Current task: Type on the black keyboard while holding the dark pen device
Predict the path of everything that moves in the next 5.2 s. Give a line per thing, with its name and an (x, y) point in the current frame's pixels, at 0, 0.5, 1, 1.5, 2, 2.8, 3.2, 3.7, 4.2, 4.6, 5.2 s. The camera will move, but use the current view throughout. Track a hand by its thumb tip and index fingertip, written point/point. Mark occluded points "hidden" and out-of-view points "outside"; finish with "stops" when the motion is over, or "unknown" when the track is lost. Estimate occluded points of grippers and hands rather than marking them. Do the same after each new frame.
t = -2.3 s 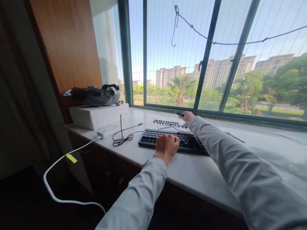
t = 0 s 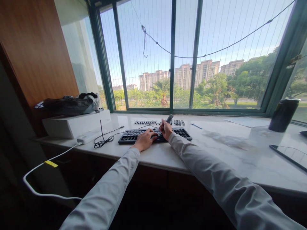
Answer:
dark pen-shaped tool: (168, 121) (168, 121) (168, 121) (168, 121) (165, 120) (165, 120) (166, 120) (162, 119) stops
right hand: (162, 118)/(164, 124) (161, 119)/(164, 124) (162, 120)/(163, 124) (161, 119)/(163, 124) (159, 118)/(161, 124) (159, 118)/(160, 124) (159, 118)/(161, 123) (155, 119)/(157, 124) unknown

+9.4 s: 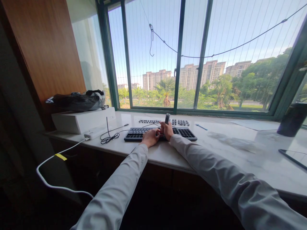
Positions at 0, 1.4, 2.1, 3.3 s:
dark pen-shaped tool: (167, 120) (162, 128) (162, 127) (170, 116)
left hand: (163, 135)/(161, 134) (155, 128)/(157, 127) (156, 128)/(157, 126) (160, 127)/(160, 130)
right hand: (159, 122)/(165, 127) (159, 130)/(159, 126) (161, 129)/(160, 125) (165, 121)/(167, 121)

